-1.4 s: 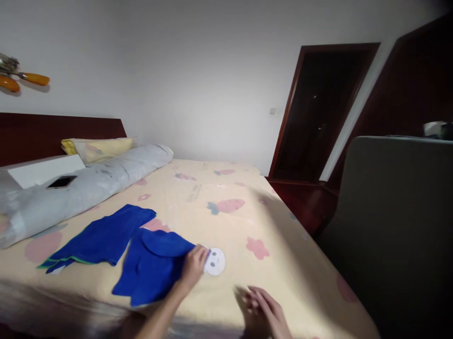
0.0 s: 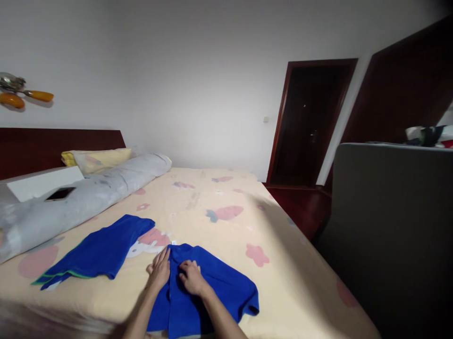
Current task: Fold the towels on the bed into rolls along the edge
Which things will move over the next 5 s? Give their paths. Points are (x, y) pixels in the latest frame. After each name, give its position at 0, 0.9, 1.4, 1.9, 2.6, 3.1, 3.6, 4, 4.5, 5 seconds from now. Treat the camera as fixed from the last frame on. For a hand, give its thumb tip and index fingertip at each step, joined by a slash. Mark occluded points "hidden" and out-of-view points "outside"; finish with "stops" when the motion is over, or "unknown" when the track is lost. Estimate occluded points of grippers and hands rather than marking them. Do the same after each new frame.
blue towel: (202, 292) (200, 289) (210, 277) (214, 267) (214, 268) (214, 276) (215, 280) (220, 275) (221, 274) (221, 264)
left hand: (165, 261)/(170, 249) (169, 256)/(168, 249) (167, 246)/(167, 238) (164, 248)/(160, 238) (144, 291)/(146, 282) (126, 286)/(127, 286) (167, 264)/(171, 261) (171, 246)/(171, 238) (165, 237)/(165, 236) (166, 232)/(165, 224)
right hand: (180, 277)/(176, 270) (201, 257)/(197, 256) (272, 244)/(270, 245) (273, 247)/(273, 241) (272, 277)/(277, 264) (303, 299)/(297, 282) (268, 268)/(265, 263) (265, 248)/(266, 241) unknown

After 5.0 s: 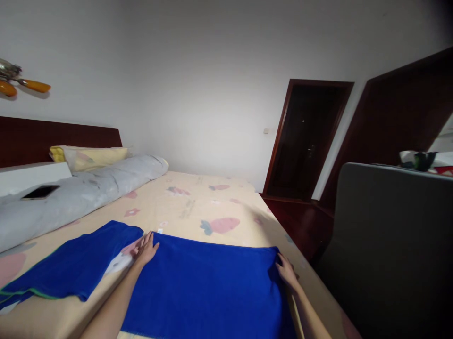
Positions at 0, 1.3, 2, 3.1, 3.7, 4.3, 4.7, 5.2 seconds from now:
blue towel: (212, 285) (207, 293) (208, 293) (213, 296) (208, 292) stops
left hand: (155, 243)/(155, 233) (114, 294)/(111, 296) (110, 295)/(109, 297) (148, 298)/(143, 278) (205, 270)/(212, 256) (160, 252)/(158, 243) (192, 272)/(196, 257) (160, 302)/(157, 282)
right hand: (274, 262)/(273, 256) (275, 281)/(281, 295) (287, 289)/(284, 293) (281, 267)/(279, 263) (211, 272)/(208, 257) (273, 270)/(277, 262) (234, 277)/(232, 262) (258, 319)/(257, 296)

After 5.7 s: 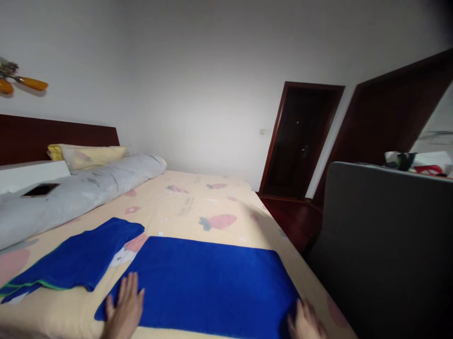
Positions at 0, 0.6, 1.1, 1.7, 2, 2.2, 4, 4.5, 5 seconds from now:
blue towel: (207, 283) (207, 283) (207, 283) (207, 283) (207, 283) (207, 283) (209, 270) (209, 272) (215, 271)
left hand: (144, 289)/(143, 269) (186, 260)/(187, 249) (163, 254)/(161, 245) (175, 247)/(174, 239) (153, 245)/(151, 239) (161, 251)/(163, 242) (213, 247)/(213, 244) (218, 238)/(216, 235) (206, 215)/(204, 216)
right hand: (284, 308)/(286, 292) (227, 268)/(230, 256) (256, 263)/(260, 254) (240, 255)/(242, 247) (273, 261)/(280, 256) (264, 263)/(268, 256) unknown

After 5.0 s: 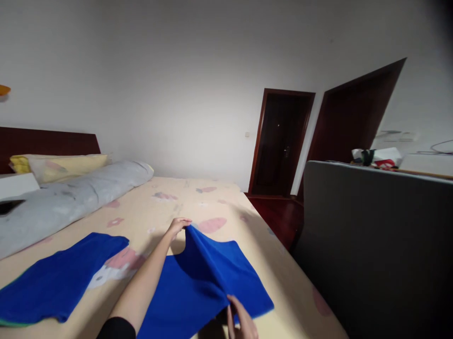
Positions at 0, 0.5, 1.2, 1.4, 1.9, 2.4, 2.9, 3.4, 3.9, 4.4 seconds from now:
blue towel: (204, 281) (203, 269) (200, 256) (199, 255) (201, 249) (203, 250) (200, 246) (193, 231) (191, 223) (191, 280)
left hand: (193, 222)/(191, 223) (168, 207)/(165, 206) (163, 209)/(162, 206) (163, 209)/(162, 210) (165, 204)/(163, 206) (166, 209)/(164, 207) (164, 204)/(159, 211) (163, 191)/(161, 197) (152, 215)/(152, 219) (137, 325)/(141, 320)

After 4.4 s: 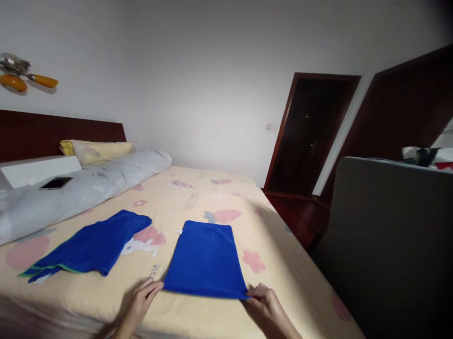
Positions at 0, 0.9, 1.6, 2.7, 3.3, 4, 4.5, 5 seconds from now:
left hand: (161, 288)/(163, 285) (202, 281)/(203, 265) (190, 280)/(196, 263) (198, 255)/(202, 244) (195, 246)/(197, 235) (189, 238)/(188, 229) (202, 282)/(204, 264) (161, 313)/(175, 302)

